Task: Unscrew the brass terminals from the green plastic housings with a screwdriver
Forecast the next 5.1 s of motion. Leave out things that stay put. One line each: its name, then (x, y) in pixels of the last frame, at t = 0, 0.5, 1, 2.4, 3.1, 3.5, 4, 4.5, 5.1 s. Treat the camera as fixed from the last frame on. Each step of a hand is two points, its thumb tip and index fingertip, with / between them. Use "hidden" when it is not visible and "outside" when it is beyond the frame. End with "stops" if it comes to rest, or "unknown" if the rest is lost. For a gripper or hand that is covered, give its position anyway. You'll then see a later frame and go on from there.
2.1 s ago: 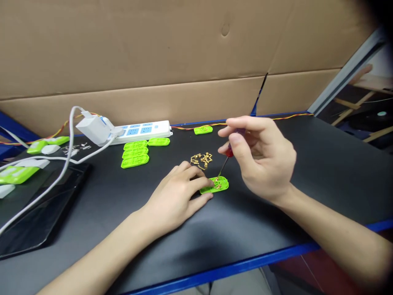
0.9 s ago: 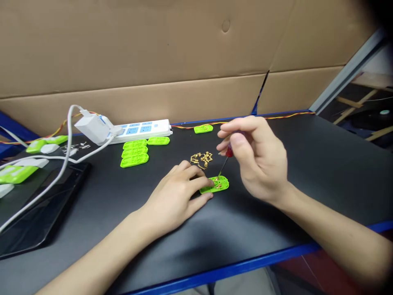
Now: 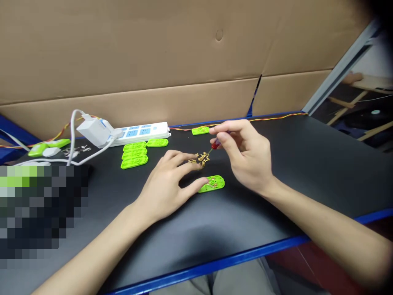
red and purple screwdriver: (215, 144) (224, 142) (223, 157) (217, 163) (219, 160) (221, 160) (219, 161) stops
left hand: (207, 181)/(204, 169) (202, 175)/(200, 165) (210, 195)/(207, 180) (209, 191)/(209, 179) stops
right hand: (220, 136)/(216, 133) (232, 128)/(226, 123) (223, 141)/(213, 136) (212, 157)/(208, 148) (218, 150)/(209, 141) (221, 151)/(210, 143) (219, 150)/(208, 144) (217, 153)/(210, 144) (220, 151)/(207, 141)

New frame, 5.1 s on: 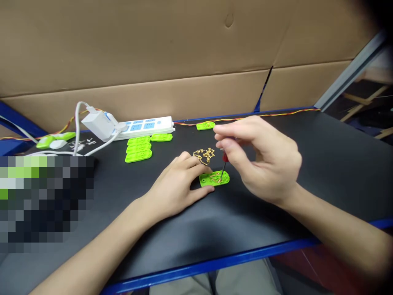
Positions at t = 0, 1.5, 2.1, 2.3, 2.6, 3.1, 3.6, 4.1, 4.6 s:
red and purple screwdriver: (226, 157) (228, 153) (229, 155) (226, 155) (228, 144) (228, 138) (227, 139) stops
green plastic housing: (214, 179) (214, 178) (214, 180) (214, 180) (203, 167) (195, 158) stops
small brass screw: (220, 180) (220, 181) (220, 181) (220, 182) (209, 169) hidden hidden hidden hidden
left hand: (213, 187)/(213, 176) (213, 188)/(213, 175) (218, 192)/(214, 173) (217, 186)/(212, 176) (206, 174)/(200, 163) (198, 164)/(193, 154) (202, 166)/(195, 156) stops
right hand: (228, 146)/(215, 134) (234, 140)/(229, 114) (229, 144)/(219, 135) (222, 146)/(214, 129) (231, 137)/(233, 117) (233, 133)/(238, 110) (233, 133)/(237, 115) (231, 138)/(236, 118) (231, 138)/(239, 118)

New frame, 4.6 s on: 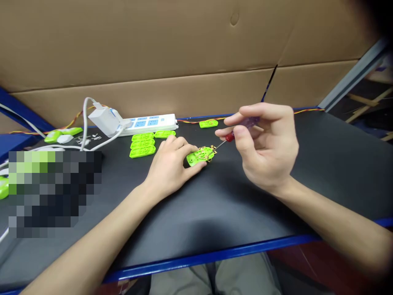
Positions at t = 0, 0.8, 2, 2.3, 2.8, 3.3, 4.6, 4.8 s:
red and purple screwdriver: (230, 137) (226, 136) (233, 128) (231, 131) (234, 129) (230, 132) (226, 133) (224, 134)
green plastic housing: (200, 156) (199, 154) (198, 152) (198, 148) (196, 147) stops
left hand: (205, 163)/(199, 152) (203, 161)/(196, 151) (202, 158)/(197, 148) (202, 155)/(196, 144) (198, 153)/(193, 143) (200, 154)/(195, 142) stops
right hand: (235, 134)/(244, 114) (229, 132)/(233, 115) (242, 114)/(249, 111) (238, 119)/(242, 122) (241, 117)/(244, 120) (236, 120)/(239, 122) (231, 130)/(239, 121) (228, 133)/(237, 122)

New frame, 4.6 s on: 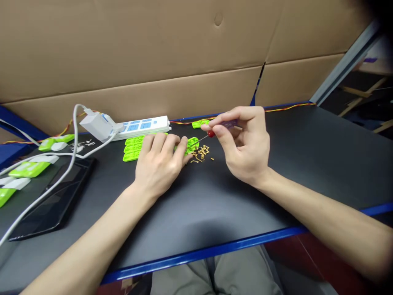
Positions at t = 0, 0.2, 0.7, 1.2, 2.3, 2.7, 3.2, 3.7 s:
green plastic housing: (187, 146) (187, 146) (187, 147) (187, 147) (188, 148) (187, 148) (167, 145) (159, 139)
left hand: (191, 154)/(185, 140) (191, 153)/(187, 140) (189, 153)/(188, 139) (190, 153)/(188, 141) (188, 153)/(189, 142) (190, 154)/(187, 141) (170, 146)/(163, 139) (162, 144)/(156, 141)
right hand: (216, 130)/(223, 120) (214, 133)/(220, 122) (214, 133)/(222, 122) (212, 136)/(217, 124) (206, 144)/(206, 135) (210, 139)/(209, 130) (210, 139)/(210, 130) (212, 137)/(212, 127)

